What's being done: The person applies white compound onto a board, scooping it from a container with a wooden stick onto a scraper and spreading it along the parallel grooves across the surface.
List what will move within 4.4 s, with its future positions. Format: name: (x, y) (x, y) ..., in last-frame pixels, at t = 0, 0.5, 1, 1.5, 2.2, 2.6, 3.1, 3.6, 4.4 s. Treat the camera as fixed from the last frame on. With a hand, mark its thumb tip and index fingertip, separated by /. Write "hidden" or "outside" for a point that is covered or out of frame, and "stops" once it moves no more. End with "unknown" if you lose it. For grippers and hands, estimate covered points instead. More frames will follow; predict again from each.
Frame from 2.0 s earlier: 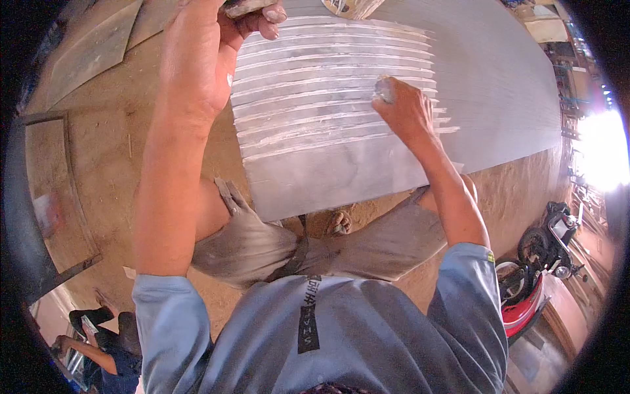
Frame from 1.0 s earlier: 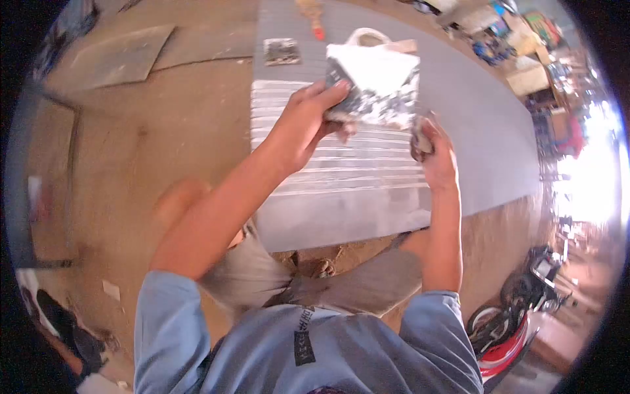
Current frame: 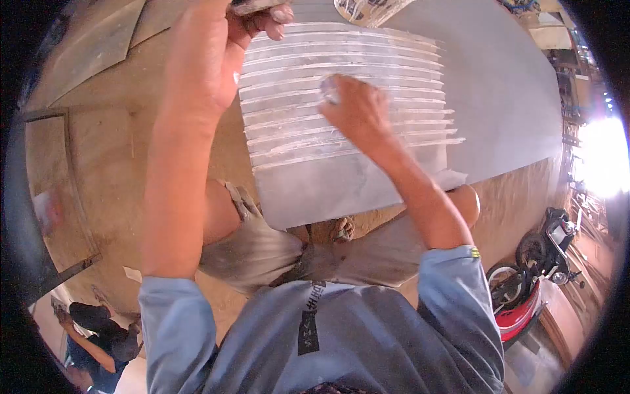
large metal scraper: (256, 5) (336, 16) (411, 46) outside outside (375, 8) outside outside outside
small compound-stained wiping pad: (330, 89) (452, 98) (464, 75) (255, 95) (428, 84) (473, 63) (289, 79) (287, 66) (472, 74)
left hand: outside outside (380, 32)/(384, 54) outside outside (338, 0)/(348, 22) outside outside outside
right hand: (328, 104)/(332, 89) (444, 102)/(456, 89) (475, 71)/(457, 61) (246, 106)/(264, 94) (420, 90)/(431, 77) (492, 65)/(477, 53) (276, 92)/(295, 80) (285, 80)/(295, 66) (469, 65)/(465, 67)

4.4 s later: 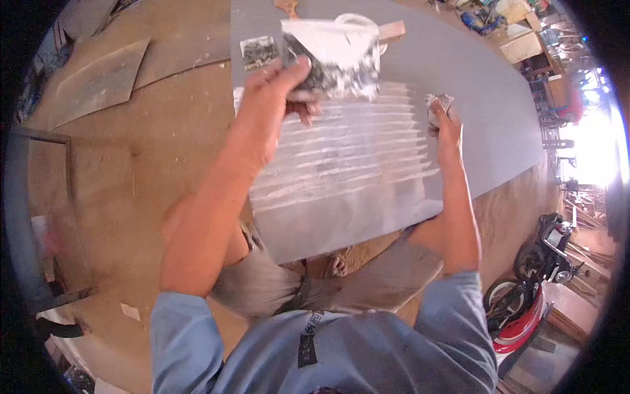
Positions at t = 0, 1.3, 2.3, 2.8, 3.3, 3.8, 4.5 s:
large metal scraper: (331, 59) (289, 46) (280, 22) (226, 14) (231, 14) (229, 19) (262, 40)
small compound-stained wiping pad: (437, 109) (346, 104) (378, 82) (271, 116) (269, 111) (251, 108) (348, 92)
left hand: (305, 55)/(310, 71) (252, 37)/(260, 49) (245, 31)/(262, 45) (189, 23)/(212, 31) (192, 21)/(213, 25) (194, 23)/(214, 28) (225, 33)/(232, 41)
right hand: (433, 102)/(431, 103) (343, 115)/(347, 99) (378, 71)/(367, 70) (272, 113)/(264, 118) (272, 123)/(263, 102) (243, 117)/(253, 102) (344, 103)/(348, 90)

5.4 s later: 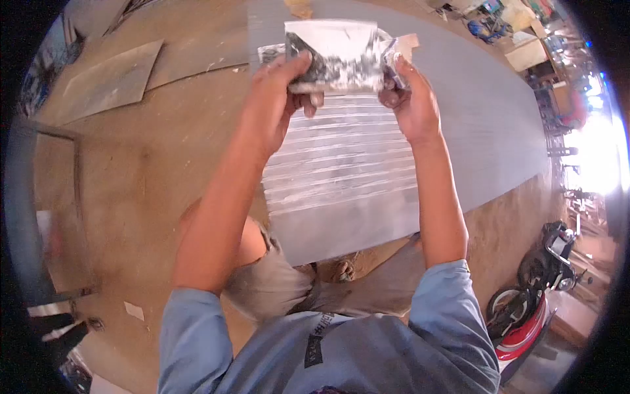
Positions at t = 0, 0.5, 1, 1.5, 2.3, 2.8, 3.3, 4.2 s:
large metal scraper: (333, 56) (262, 29) (285, 42) (306, 47) (307, 34) (277, 27) (280, 30) (276, 42)
small compound-stained wiping pad: (392, 67) (268, 100) (337, 94) (409, 97) (405, 92) (333, 97) (363, 72) (317, 85)
left hand: (306, 54)/(314, 69) (231, 35)/(246, 42) (254, 35)/(265, 47) (279, 43)/(288, 58) (280, 41)/(289, 54) (253, 31)/(262, 41) (253, 30)/(265, 40) (247, 36)/(255, 47)
right hand: (403, 57)/(391, 62) (258, 112)/(273, 109) (334, 107)/(342, 97) (404, 103)/(409, 95) (405, 88)/(396, 92) (324, 101)/(336, 99) (356, 77)/(364, 73) (312, 98)/(320, 89)

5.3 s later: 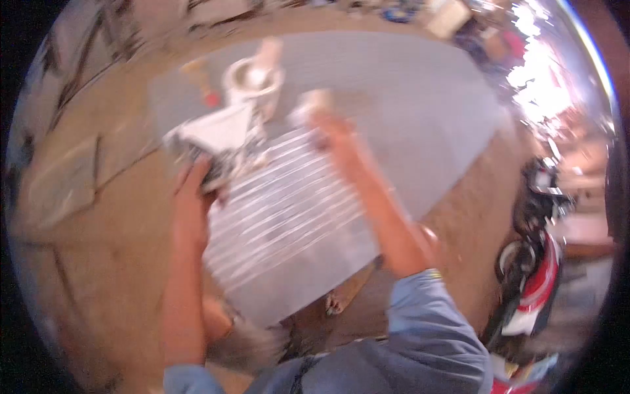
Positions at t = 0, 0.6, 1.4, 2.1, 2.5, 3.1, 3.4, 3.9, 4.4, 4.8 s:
large metal scraper: (217, 143) (133, 147) (128, 160) (137, 159) (139, 164) (237, 174) (220, 168) (134, 164) (141, 166) (145, 156)
small compound-stained wiping pad: (311, 108) (236, 177) (278, 134) (214, 153) (284, 121) (298, 139) (300, 162) (258, 259) (269, 259) (282, 282)
left hand: (202, 157)/(211, 163) (119, 171)/(130, 175) (111, 176)/(128, 174) (119, 175)/(134, 174) (120, 184)/(134, 183) (213, 185)/(223, 195) (201, 188)/(212, 192) (124, 188)/(136, 183) (130, 188)/(144, 183) (142, 182)/(146, 180)
right hand: (315, 115)/(308, 115) (226, 188)/(234, 189) (275, 143)/(276, 127) (213, 166)/(215, 150) (279, 130)/(284, 116) (303, 131)/(290, 134) (302, 154)/(293, 162) (254, 263)/(260, 250) (265, 261)/(263, 250) (287, 288)/(279, 270)

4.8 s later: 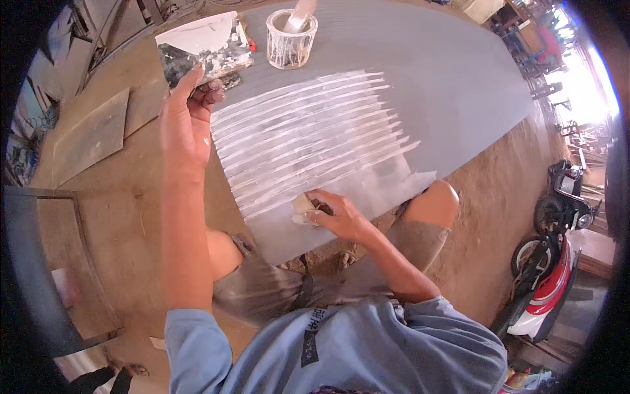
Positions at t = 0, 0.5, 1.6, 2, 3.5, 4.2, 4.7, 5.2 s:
large metal scraper: (204, 49) (203, 58) (138, 74) (157, 70) (242, 82) (221, 69) (227, 70) (264, 78)
small compound-stained wiping pad: (306, 209) (337, 185) (298, 181) stops
small metal scraper: (229, 81) (229, 81) (211, 83) (250, 74) (296, 5) (284, 21) (286, 35) (290, 43)
left hand: (196, 69)/(199, 71) (182, 74)/(193, 72) (120, 91)/(136, 79) (140, 80)/(159, 72) (226, 80)/(238, 79) (213, 71)/(226, 67) (220, 70)/(232, 67) (246, 84)/(256, 70)
right hand: (310, 214)/(306, 196) (340, 187)/(339, 175) (215, 97)/(226, 66) (264, 77)/(262, 74) (312, 1)/(311, 6) (300, 20)/(293, 14) (302, 47)/(299, 42) (302, 40)/(299, 44)

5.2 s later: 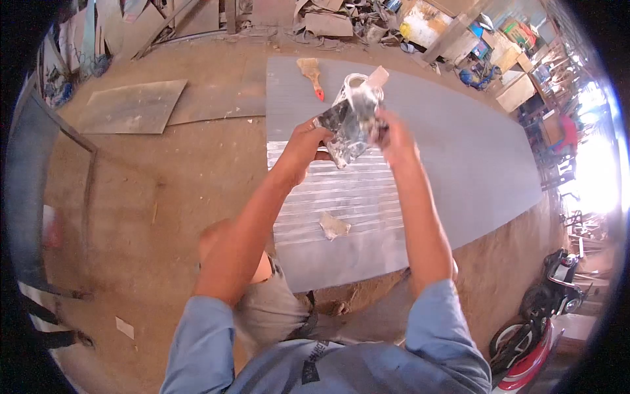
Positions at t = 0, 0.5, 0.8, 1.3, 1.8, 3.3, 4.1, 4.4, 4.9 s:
large metal scraper: (343, 133) (331, 124) (313, 126) (307, 124) (323, 136) (490, 181) (501, 178) (497, 175) (496, 172)
small compound-stained wiping pad: (334, 226) (334, 226) (334, 226) (371, 182) (366, 153) (366, 153) hidden hidden hidden
small metal scraper: (366, 110) (342, 128) (316, 129) (308, 126) (323, 143) (365, 173) hidden hidden hidden
white compound container: (358, 91) (358, 91) (358, 91) (358, 91) (358, 91) (388, 108) (423, 124) stops
flat wooden stick: (376, 79) (376, 79) (376, 79) (376, 79) (376, 79) (403, 86) (440, 103) stops
left hand: (329, 132)/(337, 123) (329, 125)/(334, 127) (315, 129)/(314, 126) (305, 128)/(301, 126) (319, 149)/(313, 145) (406, 112)/(381, 73) (446, 118)/(427, 91) (441, 115)/(433, 97) (441, 105)/(431, 98)
right hand: (376, 111)/(371, 113) (360, 129)/(356, 140) (361, 193)/(366, 189) (363, 187)/(377, 172) (348, 140)/(339, 142) (502, 184)/(493, 181) (509, 181)/(501, 176) (502, 179)/(497, 179) (503, 174)/(496, 172)

